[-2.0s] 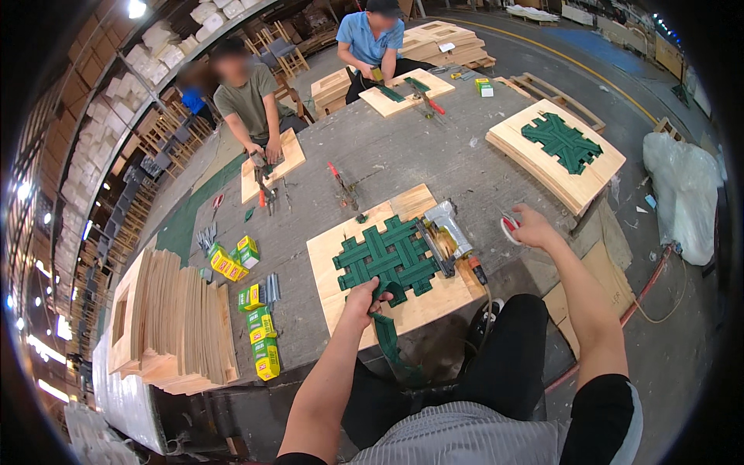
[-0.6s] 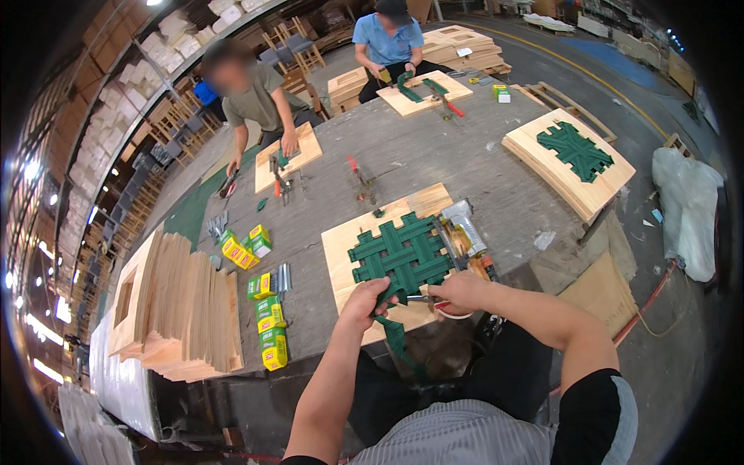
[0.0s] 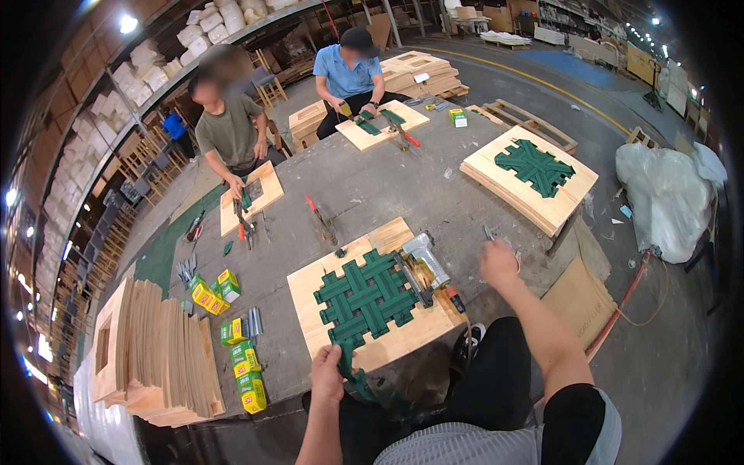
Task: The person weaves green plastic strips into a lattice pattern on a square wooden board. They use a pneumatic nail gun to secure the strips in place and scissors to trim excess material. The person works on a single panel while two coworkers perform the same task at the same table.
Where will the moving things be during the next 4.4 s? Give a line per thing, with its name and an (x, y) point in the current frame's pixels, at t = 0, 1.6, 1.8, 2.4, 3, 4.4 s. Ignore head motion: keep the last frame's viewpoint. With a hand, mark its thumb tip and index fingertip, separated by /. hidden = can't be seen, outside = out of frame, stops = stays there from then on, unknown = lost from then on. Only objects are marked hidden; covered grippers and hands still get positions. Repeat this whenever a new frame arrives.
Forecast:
square wooden board with green lattice: (367, 296) (367, 296) (367, 296) (364, 299) (338, 308) (349, 306)
long green webbing strip: (352, 370) (365, 367) (367, 365) (352, 365) (334, 374) (364, 327)
left hand: (337, 347)/(342, 349) (352, 343)/(357, 340) (365, 370)/(368, 367) (346, 374)/(351, 374) (322, 366)/(324, 353) (352, 317)/(343, 315)
right hand: (472, 257)/(480, 251) (424, 344)/(419, 343) (448, 314)/(450, 307) (444, 341)/(456, 320) (392, 378)/(393, 359) (376, 351)/(377, 327)

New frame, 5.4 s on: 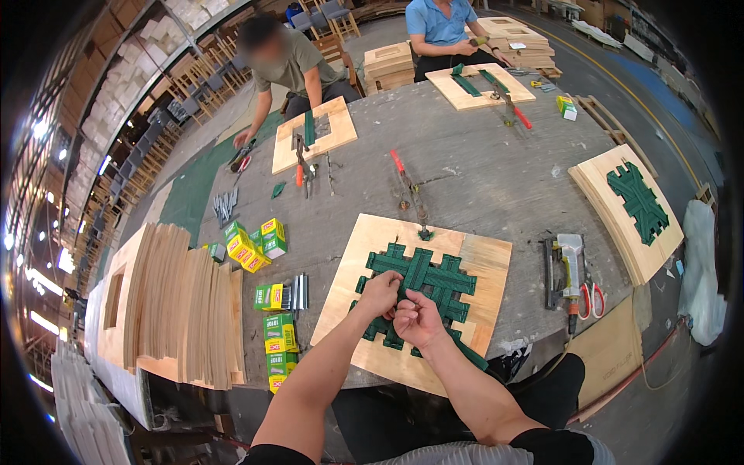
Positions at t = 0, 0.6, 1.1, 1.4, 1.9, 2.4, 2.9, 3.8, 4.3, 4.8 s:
long green webbing strip: (448, 335) (457, 341) (450, 343) (444, 358) (444, 350) (435, 357) (432, 363) (438, 342) (449, 348) (440, 355)
left hand: (399, 281)/(400, 280) (408, 274)/(407, 277) (392, 243)/(388, 237) (393, 260)/(392, 250) (361, 226)/(369, 229) (397, 274)/(402, 279) (389, 284)/(391, 290) (370, 265)/(368, 248) (386, 270)/(390, 248) (381, 270)/(384, 249)
right hand: (408, 289)/(410, 301) (412, 295)/(402, 300) (477, 370)/(478, 363) (464, 398)/(470, 399) (470, 394)/(479, 394) (414, 281)/(414, 273) (402, 291)/(399, 285) (390, 240)/(390, 240) (395, 235)/(399, 228) (569, 267)/(584, 261)

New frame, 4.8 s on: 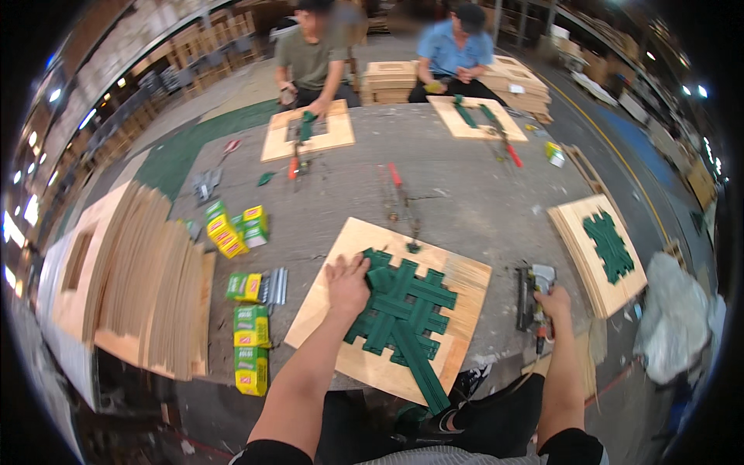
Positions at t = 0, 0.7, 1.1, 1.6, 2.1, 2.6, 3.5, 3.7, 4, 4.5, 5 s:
silver pneumatic nail gun: (537, 298) (427, 253) (392, 256) (388, 259) (387, 262) (395, 262) (468, 285) stops
long green webbing strip: (417, 364) (422, 360) (428, 364) (427, 364) (427, 365) (427, 362) (423, 366) (423, 366) (423, 372) (436, 385) (429, 388)
left hand: (365, 277)/(370, 257) (369, 278)/(376, 258) (371, 280)/(377, 259) (372, 280)/(376, 264) (370, 280)/(373, 273) (370, 278)/(373, 270) (345, 276)/(349, 264) (358, 337)/(360, 331) (427, 395)/(425, 391) (467, 437)/(470, 440) (467, 454)/(457, 457)
right hand: (541, 295)/(554, 291) (421, 236)/(429, 231) (375, 253)/(382, 249) (373, 256)/(378, 248) (368, 262)/(374, 255) (373, 261)/(379, 250) (452, 265)/(456, 269) (465, 282)/(478, 276) (472, 314)/(476, 306) (437, 358)/(425, 371) (407, 339)/(393, 349)

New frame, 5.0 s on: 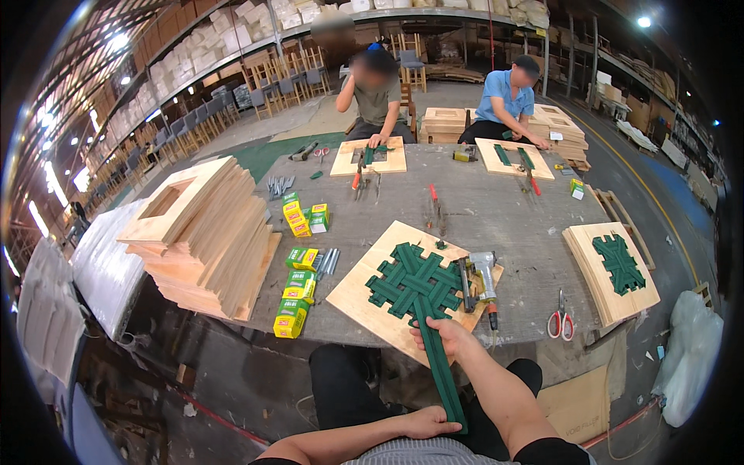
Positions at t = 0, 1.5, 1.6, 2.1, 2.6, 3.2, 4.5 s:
silver pneumatic nail gun: (480, 282) (480, 282) (480, 282) (480, 282) (480, 282) (484, 283) (461, 348)
left hand: (462, 426)/(453, 433) (435, 336)/(438, 329) (435, 334)/(438, 329) (435, 349)/(436, 346) (454, 386)/(457, 380) (453, 386)/(453, 375) (458, 381)/(460, 368)
right hand: (428, 317)/(415, 325) (446, 385)/(439, 400) (447, 388)/(441, 403) (444, 387)/(444, 398) (446, 388)/(444, 393) (491, 285)/(499, 283) (448, 348)/(451, 341)

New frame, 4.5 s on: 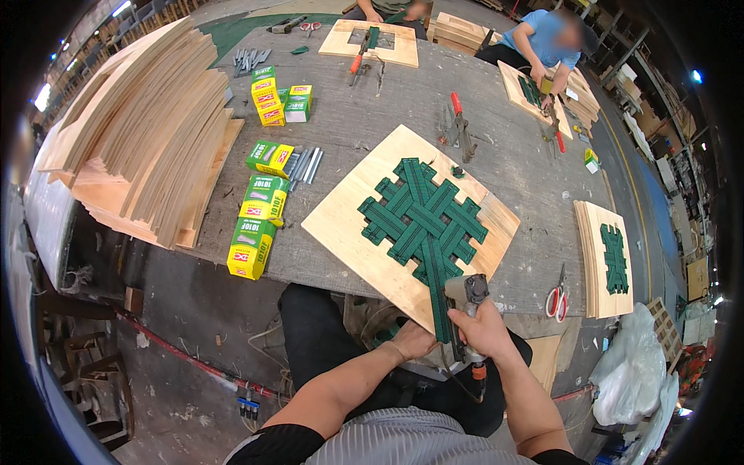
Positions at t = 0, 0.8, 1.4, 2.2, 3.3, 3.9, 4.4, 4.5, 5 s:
red and white handled scissors: (558, 295) (558, 295) (558, 295) (558, 295) (558, 295) (555, 294) (476, 291) (475, 292) (465, 291)
silver pneumatic nail gun: (467, 316) (495, 321) (478, 312) (462, 314) (526, 254) stops
long green webbing strip: (439, 305) (442, 311) (410, 291) (408, 294) (390, 290) (405, 294) (403, 308) stops
left hand: (444, 338)/(448, 324) (454, 346)/(442, 354) (435, 234)/(437, 244) (438, 236)/(440, 246) (417, 232)/(417, 250) (431, 232)/(429, 253) (434, 254)/(427, 258) (437, 258)/(435, 264) (434, 260)/(434, 270)
right hand: (452, 313)/(454, 302) (485, 308)/(487, 299) (460, 302)/(464, 298) (444, 310)/(450, 294) (517, 252)/(522, 248) (552, 298)/(560, 279) (482, 306)/(485, 284) (479, 301)/(481, 282) (472, 297)/(472, 283)

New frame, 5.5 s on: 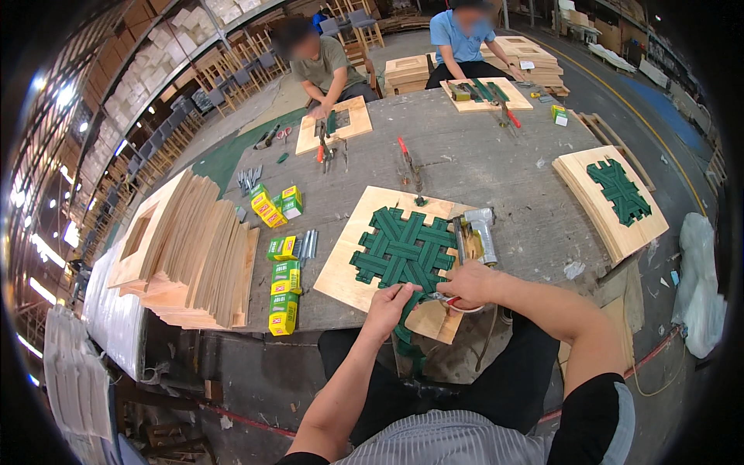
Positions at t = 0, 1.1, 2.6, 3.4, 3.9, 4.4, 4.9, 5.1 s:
square wooden board with green lattice: (402, 252) (402, 252) (411, 257) (401, 251) (407, 274) (421, 259) stops
red and white handled scissors: (451, 300) (537, 249) hidden hidden hidden hidden hidden hidden
silver pneumatic nail gun: (475, 238) (489, 239) (532, 237) stops
long green webbing strip: (403, 325) (401, 317) (381, 296) (399, 347) (390, 355) (356, 319) (401, 367) (406, 318)
red-handled toggle clamp: (409, 166) (409, 166) (402, 146) stops
left hand: (409, 283)/(419, 289) (400, 322)/(397, 309) (382, 273)/(376, 269) (387, 346)/(393, 342) (389, 357)/(393, 338) (348, 319)/(360, 315) (395, 352)/(402, 346) (407, 293)/(413, 284)
right hand: (454, 305)/(449, 291) (489, 243)/(504, 233) (408, 120)/(408, 122) (446, 309)/(444, 310) (543, 294)/(506, 296) (501, 303)/(495, 301) (479, 309)/(479, 312) (479, 308)/(479, 310)

